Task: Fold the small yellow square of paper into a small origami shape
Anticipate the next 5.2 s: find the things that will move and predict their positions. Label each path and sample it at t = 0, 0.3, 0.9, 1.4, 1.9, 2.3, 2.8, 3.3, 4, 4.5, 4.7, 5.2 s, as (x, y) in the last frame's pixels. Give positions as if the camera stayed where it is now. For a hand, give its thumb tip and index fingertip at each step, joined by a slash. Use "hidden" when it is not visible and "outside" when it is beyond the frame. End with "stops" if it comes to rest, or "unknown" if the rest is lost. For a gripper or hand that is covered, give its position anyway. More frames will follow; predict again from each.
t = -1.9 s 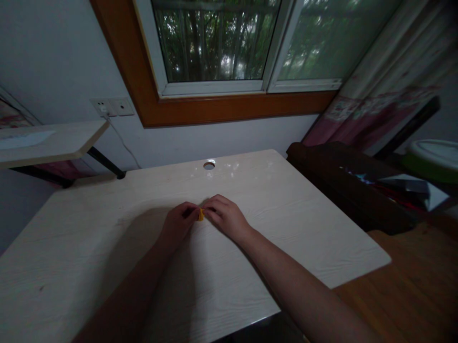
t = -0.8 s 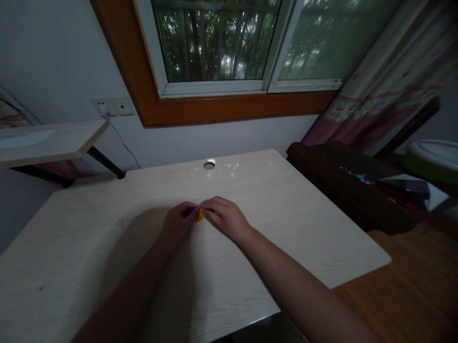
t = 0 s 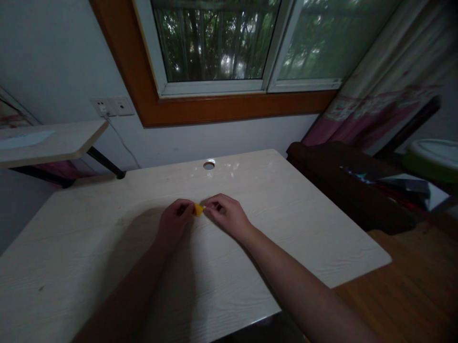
left hand: (193, 206)/(194, 208) (195, 207)/(196, 209) (199, 212)/(199, 213) stops

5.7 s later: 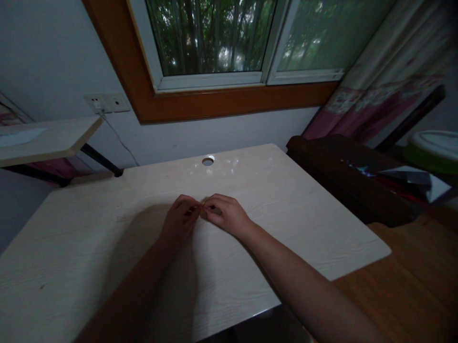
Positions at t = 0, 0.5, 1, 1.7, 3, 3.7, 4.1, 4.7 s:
left hand: (199, 210)/(202, 208) (197, 208)/(199, 208) (198, 208)/(197, 206) (193, 205)/(188, 203) (200, 210)/(198, 202) (196, 210)/(197, 204) stops

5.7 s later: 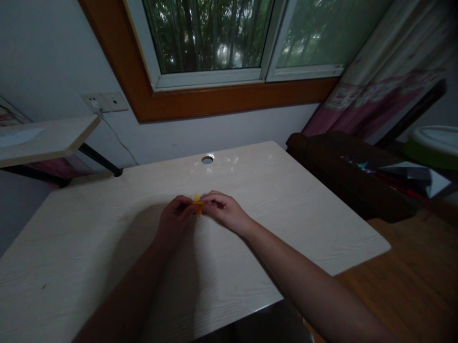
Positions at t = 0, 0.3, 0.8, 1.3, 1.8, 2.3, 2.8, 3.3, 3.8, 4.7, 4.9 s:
left hand: (197, 206)/(193, 206) (198, 207)/(193, 207) (194, 202)/(190, 203) (194, 203)/(192, 201) (194, 203)/(198, 201) (195, 204)/(199, 201) (202, 213)/(201, 205) (198, 205)/(193, 198) (200, 206)/(194, 200) (194, 202)/(192, 201) (196, 203)/(194, 197)
right hand: (203, 209)/(200, 205) (202, 212)/(202, 203) (199, 216)/(204, 206) (203, 207)/(201, 205) (204, 207)/(201, 204) (207, 204)/(203, 203) (210, 199)/(209, 197) (204, 206)/(204, 201) (206, 205)/(202, 200) (211, 203)/(202, 205) (212, 204)/(202, 208)

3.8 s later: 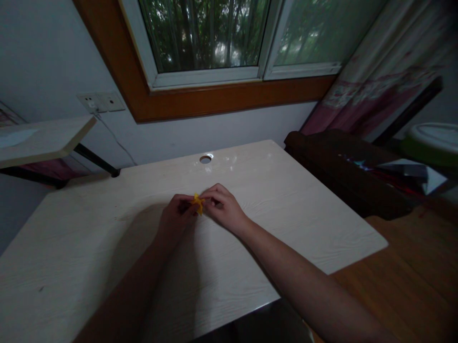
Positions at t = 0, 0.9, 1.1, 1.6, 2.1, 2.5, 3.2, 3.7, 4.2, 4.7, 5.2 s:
right hand: (204, 204)/(199, 200) (209, 203)/(200, 205) (210, 204)/(200, 208) (203, 211)/(199, 207) (205, 204)/(205, 191) (206, 204)/(204, 192) (203, 202)/(207, 198) (202, 204)/(202, 200) stops

